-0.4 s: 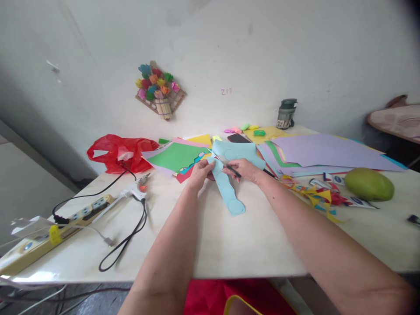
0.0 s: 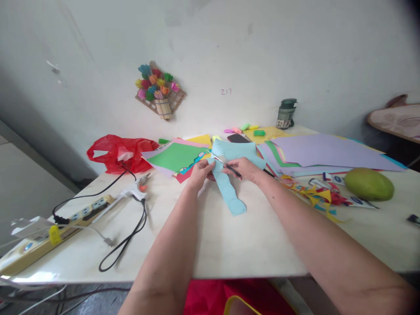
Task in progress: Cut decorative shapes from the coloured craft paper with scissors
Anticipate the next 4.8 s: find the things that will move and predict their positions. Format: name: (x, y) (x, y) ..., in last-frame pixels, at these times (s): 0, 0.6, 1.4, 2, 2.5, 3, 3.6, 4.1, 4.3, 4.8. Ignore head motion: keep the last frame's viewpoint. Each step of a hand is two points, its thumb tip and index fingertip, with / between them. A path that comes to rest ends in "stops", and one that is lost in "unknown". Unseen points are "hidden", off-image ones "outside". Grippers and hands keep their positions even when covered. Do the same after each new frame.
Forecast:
black-handled scissors: (227, 165) (229, 165) (230, 169) (230, 171) (233, 173) (235, 173) (229, 163) stops
wavy light blue paper strip: (226, 187) (218, 185) (205, 188) (204, 190) (200, 190) (202, 192) (210, 179) (214, 170) (213, 167) (194, 158)
left hand: (217, 163)/(217, 165) (213, 163)/(212, 162) (214, 166)/(215, 167) (215, 169)/(215, 172) (213, 170)/(214, 172) (214, 171)/(213, 173) (202, 156)/(200, 162) (210, 160)/(212, 165) (217, 169)/(217, 172) (200, 158)/(200, 159)
right hand: (222, 172)/(222, 171) (224, 168)/(224, 170) (226, 175)/(225, 176) (226, 177)/(224, 178) (227, 179)/(225, 177) (230, 179)/(229, 177) (225, 170)/(225, 168) (222, 176)/(220, 166) (224, 173)/(223, 164) (223, 164)/(224, 170)

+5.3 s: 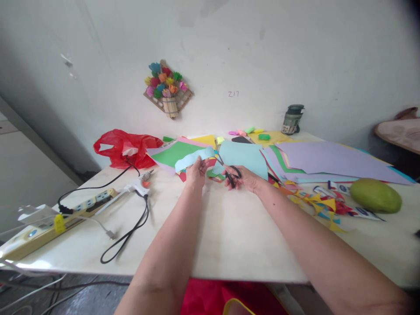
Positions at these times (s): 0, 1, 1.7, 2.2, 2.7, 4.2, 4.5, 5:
left hand: (200, 157)/(200, 157) (210, 157)/(210, 157) (211, 158)/(211, 158) (210, 158)/(210, 158) (209, 159)/(210, 158) (196, 163)/(196, 162) (193, 163)/(192, 164) (196, 162)/(195, 162)
right hand: (225, 166)/(223, 175) (219, 171)/(222, 177) (219, 169)/(223, 176) (218, 170)/(223, 176) (218, 171)/(219, 168) (219, 170)/(222, 166) (217, 172)/(221, 169) (220, 167)/(220, 171)

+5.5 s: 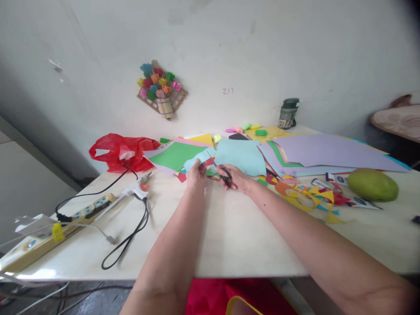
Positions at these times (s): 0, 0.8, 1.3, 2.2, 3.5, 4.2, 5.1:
wavy light blue paper strip: (199, 159) (201, 160) (202, 160) (201, 161) (207, 163) (204, 160) (206, 158)
right hand: (216, 169)/(216, 169) (216, 169)/(217, 167) (216, 168)/(218, 167) (214, 171)/(218, 165) (217, 169)/(222, 163) (217, 167)/(222, 165) (215, 170)/(219, 166)

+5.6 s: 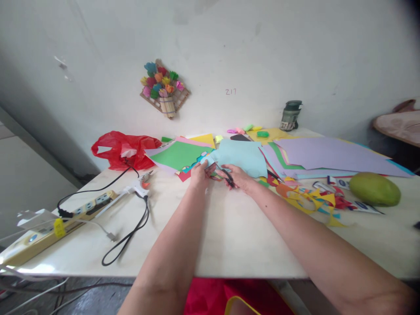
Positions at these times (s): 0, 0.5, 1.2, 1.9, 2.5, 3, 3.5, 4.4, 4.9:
black-handled scissors: (224, 172) (224, 172) (223, 172) (225, 169) (227, 169) (241, 157) (230, 159) (233, 159) (236, 160)
wavy light blue paper strip: (209, 159) (209, 159) (210, 160) (212, 162) (207, 162) (216, 165) stops
left hand: (208, 161)/(206, 160) (208, 161)/(207, 160) (208, 161)/(206, 160) (213, 163)/(213, 162) (205, 162)/(205, 163) (213, 162)/(212, 168) (218, 169)/(215, 169) (220, 166)/(217, 164) unknown
right hand: (216, 171)/(220, 168) (216, 172)/(219, 168) (215, 173)/(219, 166) (218, 168)/(220, 168) (219, 169)/(223, 168) (234, 161)/(239, 159) (227, 166)/(231, 160) (226, 163)/(226, 157) (238, 166)/(239, 162)

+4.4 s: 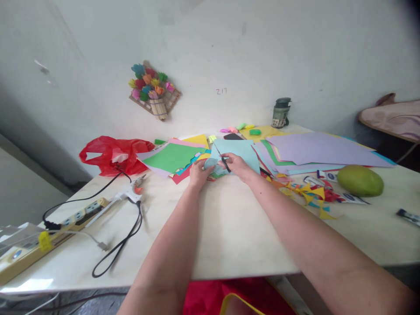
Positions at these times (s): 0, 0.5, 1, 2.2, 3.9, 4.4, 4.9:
black-handled scissors: (223, 159) (228, 160) (229, 167) stops
right hand: (218, 163)/(219, 157) (231, 165)/(232, 161) (233, 169)/(230, 166) (221, 174)/(219, 171) (223, 167)/(222, 169) (237, 161)/(236, 168) (238, 167)/(238, 166)

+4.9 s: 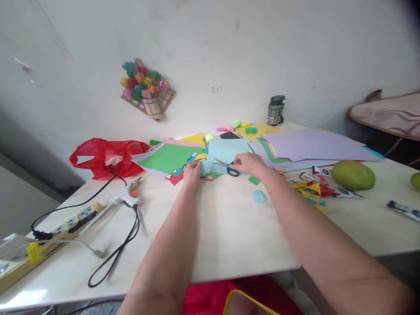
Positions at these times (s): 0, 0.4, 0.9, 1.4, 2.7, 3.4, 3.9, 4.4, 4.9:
black-handled scissors: (227, 166) (227, 166) (232, 159) (228, 162) (228, 161) (231, 170) (237, 153) (252, 145) (241, 149)
light blue paper sheet: (231, 154) (231, 154) (231, 154) (231, 154) (228, 147) (209, 136) (192, 134) (215, 152) (208, 151)
right hand: (236, 165)/(236, 164) (239, 169)/(233, 165) (242, 165)/(237, 159) (230, 171)/(228, 163) (229, 169)/(228, 162) (232, 175)/(230, 173) (230, 153)/(230, 157) (240, 145)/(244, 149) (229, 154)/(233, 151)

